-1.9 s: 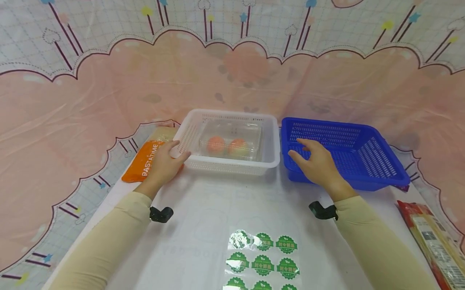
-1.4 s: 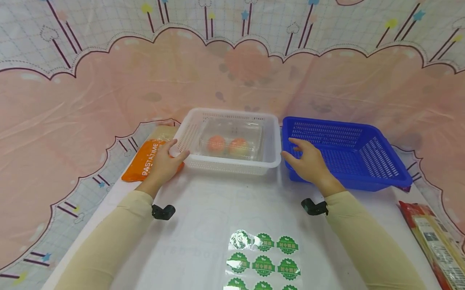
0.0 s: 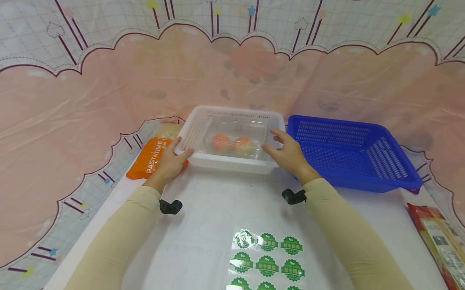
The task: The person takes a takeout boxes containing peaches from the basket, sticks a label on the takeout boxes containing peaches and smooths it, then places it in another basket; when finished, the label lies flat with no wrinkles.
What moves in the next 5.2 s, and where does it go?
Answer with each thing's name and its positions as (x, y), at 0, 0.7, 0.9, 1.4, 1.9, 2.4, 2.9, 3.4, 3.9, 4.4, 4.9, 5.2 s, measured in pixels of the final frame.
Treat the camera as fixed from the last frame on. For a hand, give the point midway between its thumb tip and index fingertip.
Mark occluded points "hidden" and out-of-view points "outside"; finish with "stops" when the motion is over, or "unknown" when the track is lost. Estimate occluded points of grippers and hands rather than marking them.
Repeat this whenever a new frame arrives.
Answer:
clear plastic takeout box with two peaches: (235, 137) (235, 137) (235, 137) (235, 137) (232, 137) (227, 136) stops
right hand: (262, 138) (253, 137) (253, 137) (252, 136) (249, 135) (245, 136) (244, 133) (243, 134) (241, 136) (241, 134) stops

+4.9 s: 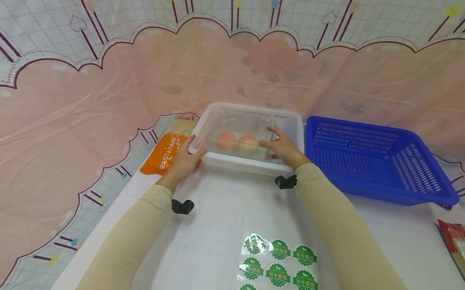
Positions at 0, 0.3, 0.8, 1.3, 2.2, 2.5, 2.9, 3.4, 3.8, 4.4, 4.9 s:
clear plastic takeout box with two peaches: (242, 135) (243, 134) (243, 134) (243, 135) (252, 125) (256, 123) (262, 127) (269, 138) (272, 150) (279, 169) (282, 182)
right hand: (258, 134) (259, 134) (261, 133) (263, 133) (277, 124) (284, 123) (294, 127) (304, 139) (310, 151) (319, 171) (321, 186)

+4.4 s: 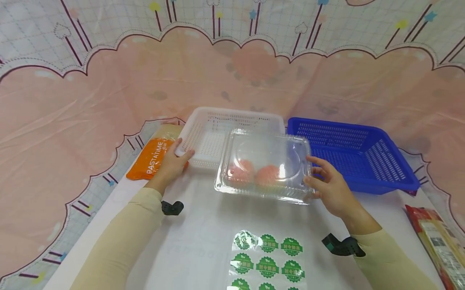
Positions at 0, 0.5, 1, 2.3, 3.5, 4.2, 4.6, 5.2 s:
clear plastic takeout box with two peaches: (264, 166) (267, 178) (269, 189) (265, 200) (268, 200) stops
right hand: (300, 167) (302, 180) (303, 189) (300, 202) (301, 203) (300, 198) stops

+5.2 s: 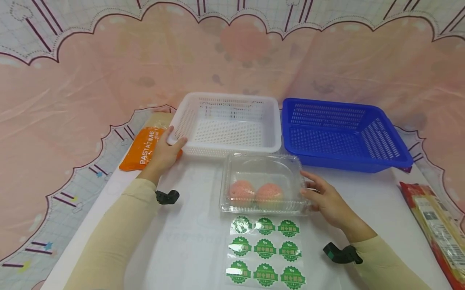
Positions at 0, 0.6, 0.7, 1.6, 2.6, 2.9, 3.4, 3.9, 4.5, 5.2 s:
left hand: (175, 131) (173, 134) (171, 135) (184, 177) (208, 229) (213, 232) (219, 234) stops
right hand: (296, 181) (305, 184) (307, 187) (316, 205) (306, 230) (305, 234) (302, 237) (297, 239) stops

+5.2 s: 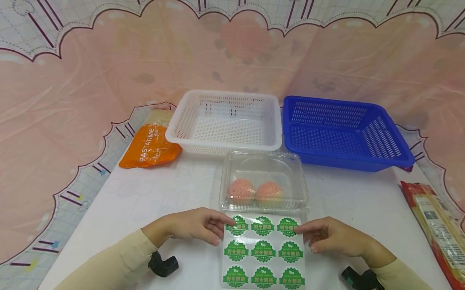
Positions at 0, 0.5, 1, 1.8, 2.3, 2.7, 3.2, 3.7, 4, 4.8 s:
white sheet of green round labels: (264, 251) (264, 252) (265, 248) (268, 226) (267, 214) (267, 213) (267, 209) (270, 210) (272, 210) (272, 214)
green round label sticker: (237, 226) (236, 227) (237, 226) (241, 213) (239, 202) (239, 202) (238, 198) (240, 199) (242, 201) (247, 202)
left hand: (222, 234) (225, 237) (225, 237) (232, 222) (236, 202) (237, 200) (236, 197) (238, 198) (241, 200) (244, 201)
right hand: (296, 239) (296, 238) (296, 239) (289, 232) (286, 224) (286, 222) (301, 207) (310, 199) (301, 197) (270, 202)

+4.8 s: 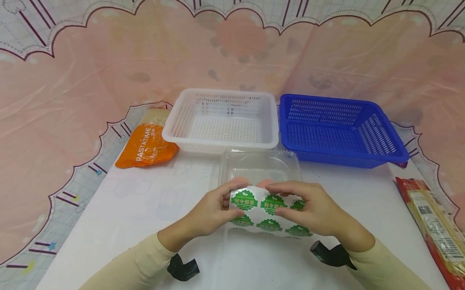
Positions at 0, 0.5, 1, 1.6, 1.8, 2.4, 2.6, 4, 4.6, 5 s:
white sheet of green round labels: (269, 212) (269, 215) (268, 219) (269, 219) (268, 221) (268, 222) (268, 221) (265, 220) (254, 216) (244, 208)
green round label sticker: (244, 201) (246, 201) (246, 202) (246, 202) (246, 202) (247, 204) (247, 203) (251, 202) (260, 193) (265, 186)
left hand: (241, 199) (242, 200) (242, 201) (242, 199) (242, 199) (243, 200) (243, 200) (241, 200) (230, 200) (218, 195)
right hand: (267, 200) (257, 202) (251, 202) (251, 205) (250, 207) (250, 208) (250, 208) (254, 205) (261, 195) (266, 187)

